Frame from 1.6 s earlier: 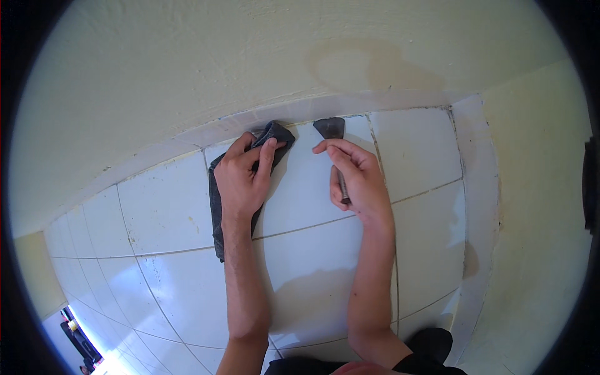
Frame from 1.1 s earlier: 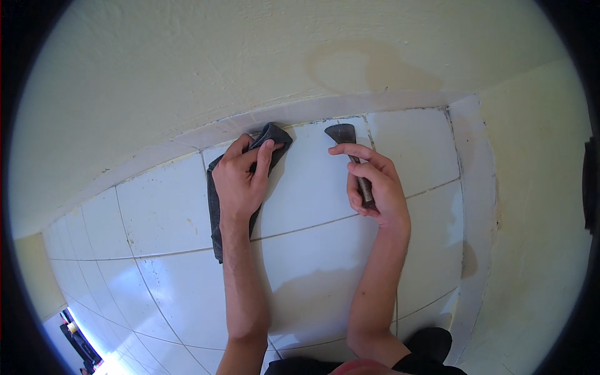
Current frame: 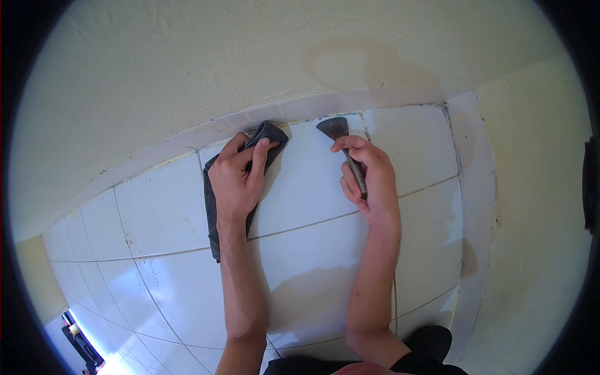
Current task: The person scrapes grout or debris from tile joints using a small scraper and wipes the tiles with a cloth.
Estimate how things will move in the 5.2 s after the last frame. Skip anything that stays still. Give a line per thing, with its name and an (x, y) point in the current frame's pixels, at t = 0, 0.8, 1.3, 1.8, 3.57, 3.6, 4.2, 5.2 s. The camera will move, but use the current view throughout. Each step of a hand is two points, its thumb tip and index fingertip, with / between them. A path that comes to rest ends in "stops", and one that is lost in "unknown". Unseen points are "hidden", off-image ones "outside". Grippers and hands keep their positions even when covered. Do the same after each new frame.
small metal scraper: (341, 141) (344, 138) (341, 139) (340, 136) (356, 133) (356, 133) (351, 138) (344, 138)
right hand: (354, 149)/(335, 151) (351, 167)/(335, 144) (342, 152)/(337, 134) (343, 145)/(337, 129) (358, 149)/(359, 133) (358, 147)/(358, 132) (351, 152)/(349, 135) (345, 152)/(343, 134)

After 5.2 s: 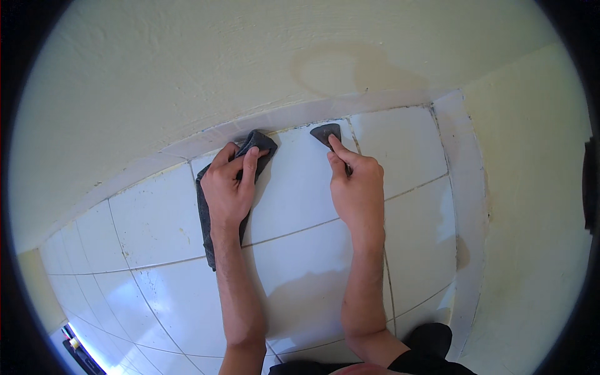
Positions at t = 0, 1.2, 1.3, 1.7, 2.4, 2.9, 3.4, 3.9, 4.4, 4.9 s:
small metal scraper: (333, 142) (330, 140) (330, 141) (330, 139) (342, 133) (336, 133) (339, 140) (338, 141) (344, 137) (346, 136)
right hand: (333, 156)/(331, 139) (334, 155)/(330, 138) (331, 160)/(327, 145) (332, 155)/(328, 141) (350, 144)/(360, 142) (333, 146)/(346, 154) (337, 148)/(346, 165) (336, 147)/(344, 166) (343, 143)/(350, 162) (344, 141)/(351, 160)

